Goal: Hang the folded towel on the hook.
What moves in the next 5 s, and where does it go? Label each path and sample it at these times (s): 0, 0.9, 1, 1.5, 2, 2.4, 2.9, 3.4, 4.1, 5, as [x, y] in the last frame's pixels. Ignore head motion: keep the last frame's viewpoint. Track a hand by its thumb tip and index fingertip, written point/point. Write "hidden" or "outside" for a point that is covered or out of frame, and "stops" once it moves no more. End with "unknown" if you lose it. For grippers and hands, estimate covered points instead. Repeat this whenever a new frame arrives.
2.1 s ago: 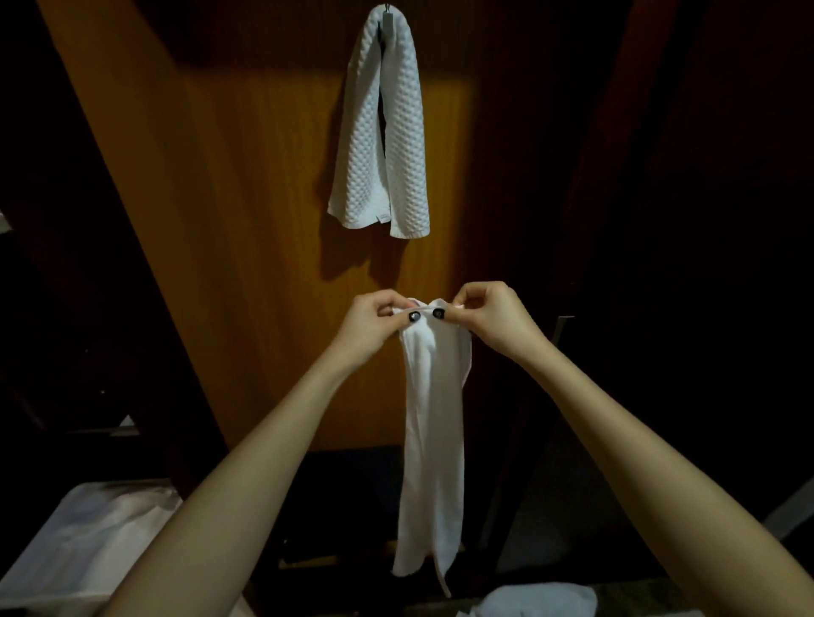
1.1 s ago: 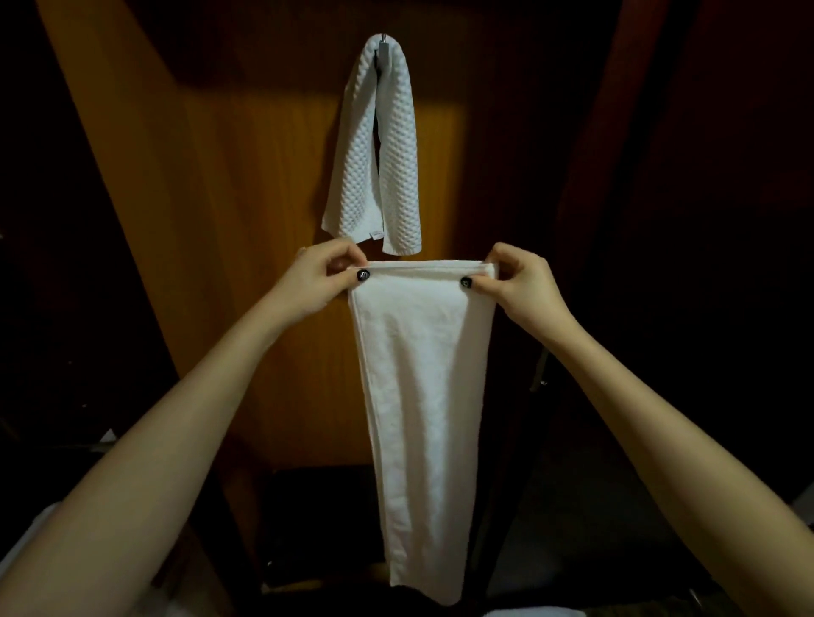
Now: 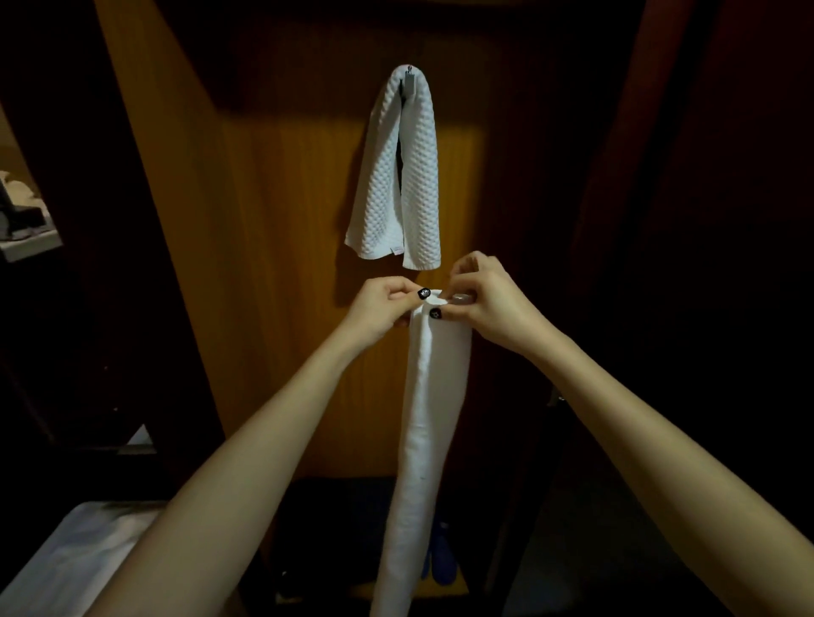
long plain white towel: [422, 439] [418, 434] [424, 428] [444, 410] [427, 376] [423, 362] [441, 377] [443, 391] [453, 379] [450, 373]
left hand: [425, 296]/[428, 299] [422, 298]/[427, 285] [427, 292]/[432, 283] [441, 294]/[443, 288] [439, 228]/[442, 216] [421, 205]/[430, 207] [411, 312]/[419, 306] [434, 307]/[432, 281] [434, 315]/[438, 315] [431, 378]/[423, 387]
right hand: [432, 309]/[440, 304] [449, 315]/[478, 323] [448, 311]/[481, 317] [459, 234]/[478, 198] [449, 278]/[436, 254] [451, 255]/[430, 221] [458, 249]/[449, 220] [484, 236]/[482, 195] [478, 234]/[474, 213] [503, 237]/[502, 209]

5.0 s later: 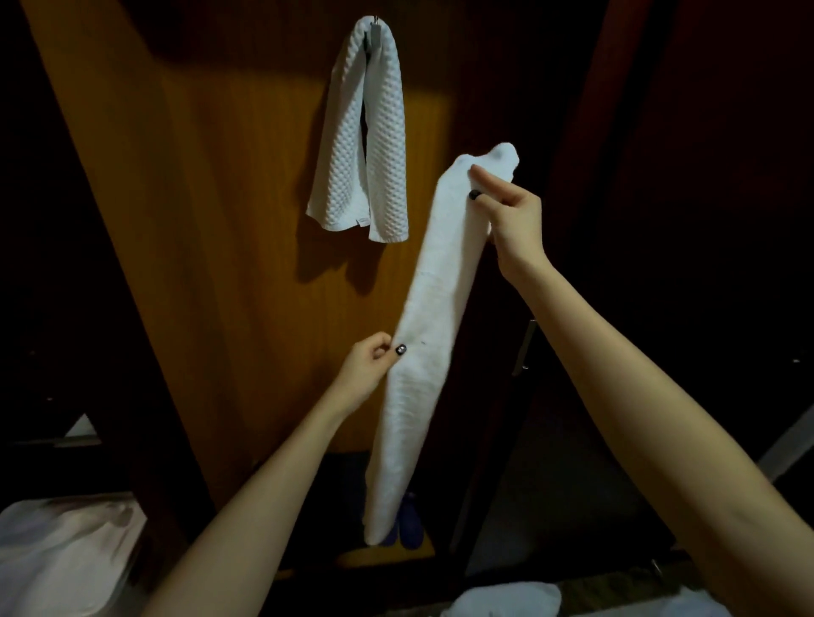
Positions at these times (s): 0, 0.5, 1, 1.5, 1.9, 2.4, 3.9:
long plain white towel: [422, 343] [423, 368] [435, 375] [445, 344] [452, 334] [401, 196] [363, 137]
left hand: [402, 350]/[395, 360] [412, 355]/[424, 345] [440, 274]/[452, 260] [458, 290]/[452, 242] [421, 339]/[422, 329] [379, 198]/[373, 208] [337, 97]/[347, 101]
right hand: [476, 204]/[474, 175] [508, 218]/[494, 189] [485, 262]/[463, 276] [465, 251]/[458, 222] [465, 232]/[470, 196] [470, 143]/[467, 117] [388, 102]/[387, 100]

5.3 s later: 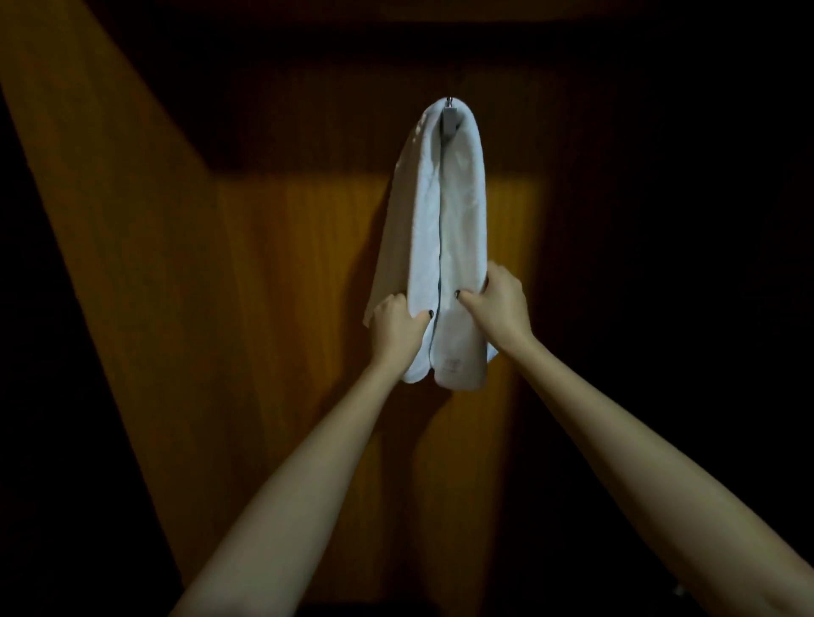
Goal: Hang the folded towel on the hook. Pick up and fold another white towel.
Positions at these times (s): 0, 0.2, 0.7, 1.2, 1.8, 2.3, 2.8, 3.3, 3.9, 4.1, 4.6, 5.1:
long plain white towel: [439, 242] [436, 245] [435, 228] [429, 320] stops
left hand: [427, 310]/[410, 315] [424, 339]/[407, 328] [411, 359]/[400, 366] [430, 403]/[420, 392] outside outside outside outside outside outside outside outside
right hand: [462, 291]/[470, 282] [469, 328]/[484, 317] [474, 359]/[479, 355] [460, 413]/[481, 370] outside outside outside outside outside outside outside outside

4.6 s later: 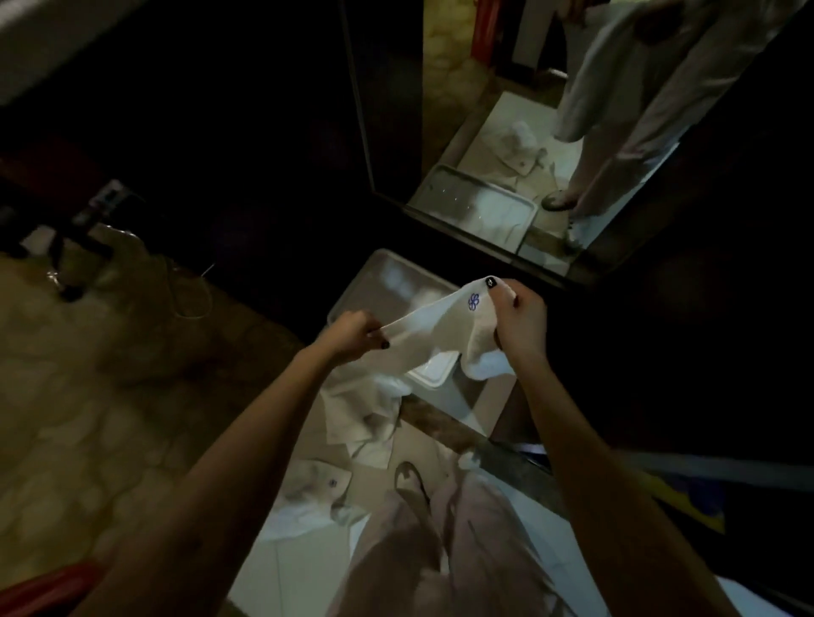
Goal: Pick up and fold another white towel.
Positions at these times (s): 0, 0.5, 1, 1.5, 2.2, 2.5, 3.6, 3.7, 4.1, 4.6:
small white towel with blue flower: [432, 337] [444, 457] outside outside outside outside outside outside outside outside
left hand: [387, 343]/[377, 342] [372, 483]/[369, 479] outside outside unknown
right hand: [494, 285]/[484, 290] [589, 480]/[572, 481] outside outside unknown

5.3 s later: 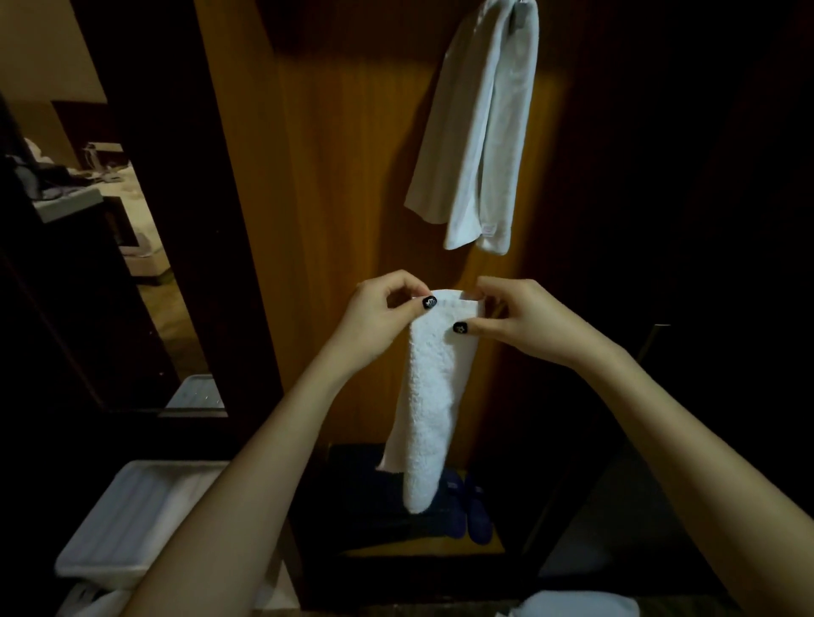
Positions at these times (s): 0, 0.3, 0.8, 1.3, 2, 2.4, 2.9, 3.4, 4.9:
small white towel with blue flower: [432, 394] [455, 387] [435, 347] [457, 343] [446, 358] [439, 340] [437, 339] [441, 341] [449, 227]
left hand: [432, 299]/[434, 299] [431, 312]/[427, 305] [438, 332]/[420, 331] [431, 329]/[438, 335] [432, 344]/[441, 336] [420, 337]/[434, 315] [396, 363]/[394, 355] [388, 392]/[385, 397] [356, 243]/[362, 246]
right hand: [451, 324]/[471, 318] [450, 298]/[469, 303] [449, 271]/[467, 269] [476, 260]/[476, 249] [523, 270]/[514, 262] [505, 249]/[501, 238] [502, 260]/[498, 249] [498, 259]/[493, 250] [549, 187]/[553, 182]

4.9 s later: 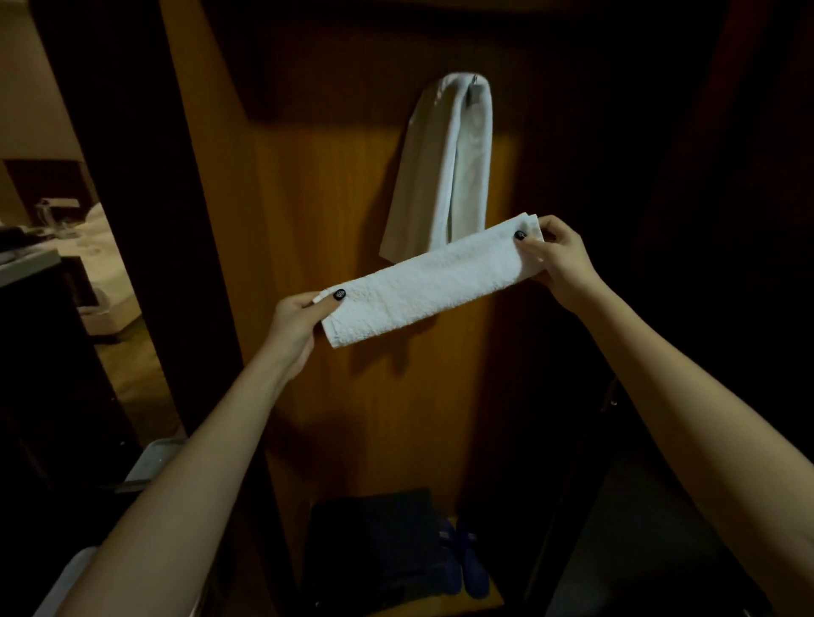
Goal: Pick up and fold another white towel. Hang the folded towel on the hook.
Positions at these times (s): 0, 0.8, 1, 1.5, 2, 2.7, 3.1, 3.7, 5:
small white towel with blue flower: [430, 282] [473, 60] [469, 46] [466, 77] [477, 75] [473, 91] hidden hidden hidden
left hand: [340, 299]/[346, 302] [382, 75]/[381, 56] [385, 51]/[388, 33] [404, 125]/[407, 118] [454, 129]/[439, 106] [403, 225]/[394, 195] [263, 467]/[251, 428] outside outside
right hand: [515, 239]/[519, 235] [573, 42]/[560, 32] [552, 39]/[543, 31] [503, 127]/[498, 125] [496, 121]/[482, 126] [457, 236]/[462, 216] [318, 444]/[308, 403] outside outside

